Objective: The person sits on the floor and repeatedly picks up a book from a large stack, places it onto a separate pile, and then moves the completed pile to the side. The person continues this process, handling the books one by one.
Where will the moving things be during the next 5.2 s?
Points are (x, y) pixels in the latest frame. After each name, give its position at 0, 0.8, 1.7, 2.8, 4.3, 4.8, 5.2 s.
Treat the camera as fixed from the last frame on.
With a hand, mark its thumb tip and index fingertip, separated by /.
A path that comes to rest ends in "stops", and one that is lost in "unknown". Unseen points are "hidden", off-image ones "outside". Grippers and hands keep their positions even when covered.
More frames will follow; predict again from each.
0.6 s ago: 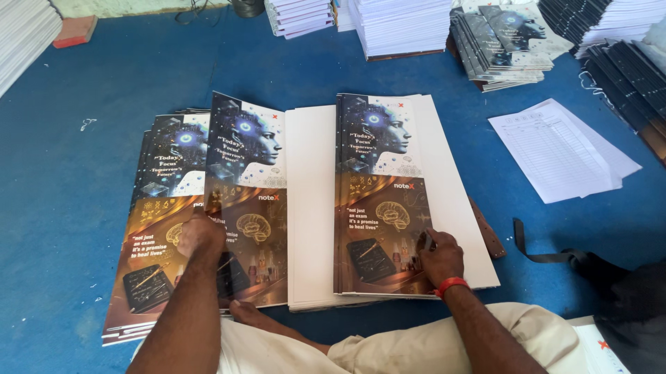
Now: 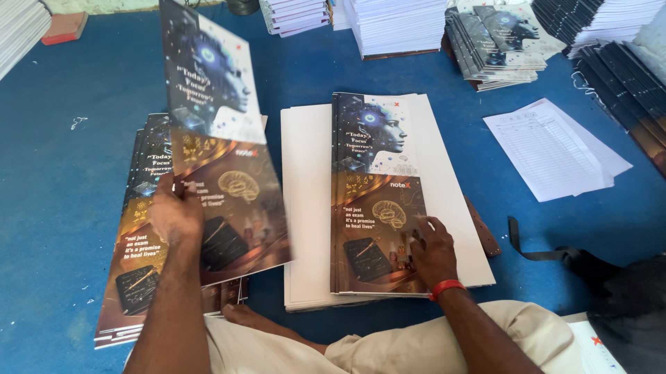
glossy notebook with robot and brain cover: (223, 148) (355, 177) (371, 188) (376, 189) hidden hidden hidden
pile of glossy printed notebooks: (377, 192) (377, 192) (377, 192) (393, 194) (380, 216) hidden (397, 292)
left hand: (194, 187)/(180, 179) (319, 208)/(315, 199) (344, 237)/(338, 208) (351, 220)/(346, 226) (295, 217)/(312, 203) (304, 230)/(304, 202) (317, 226)/(295, 174)
right hand: (413, 240)/(418, 219) (420, 221)/(408, 223) (406, 253)/(418, 222) (418, 250)/(427, 236) (427, 196)/(429, 185) (436, 227)/(430, 200) (434, 233)/(444, 176)

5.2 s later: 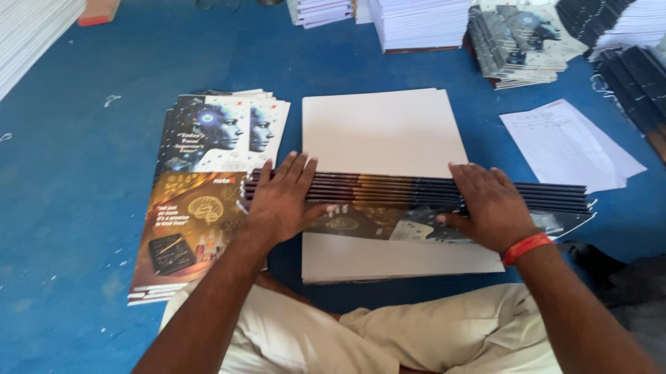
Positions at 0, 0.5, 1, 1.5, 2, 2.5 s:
left hand: (331, 207)/(311, 158) (297, 211)/(278, 165) (299, 209)/(270, 163) (394, 214)/(380, 169) (380, 212)/(369, 170) (300, 203)/(280, 170)
right hand: (441, 218)/(454, 164) (505, 226)/(529, 170) (509, 227)/(548, 170) (408, 227)/(424, 171) (414, 221)/(421, 172) (503, 226)/(521, 177)

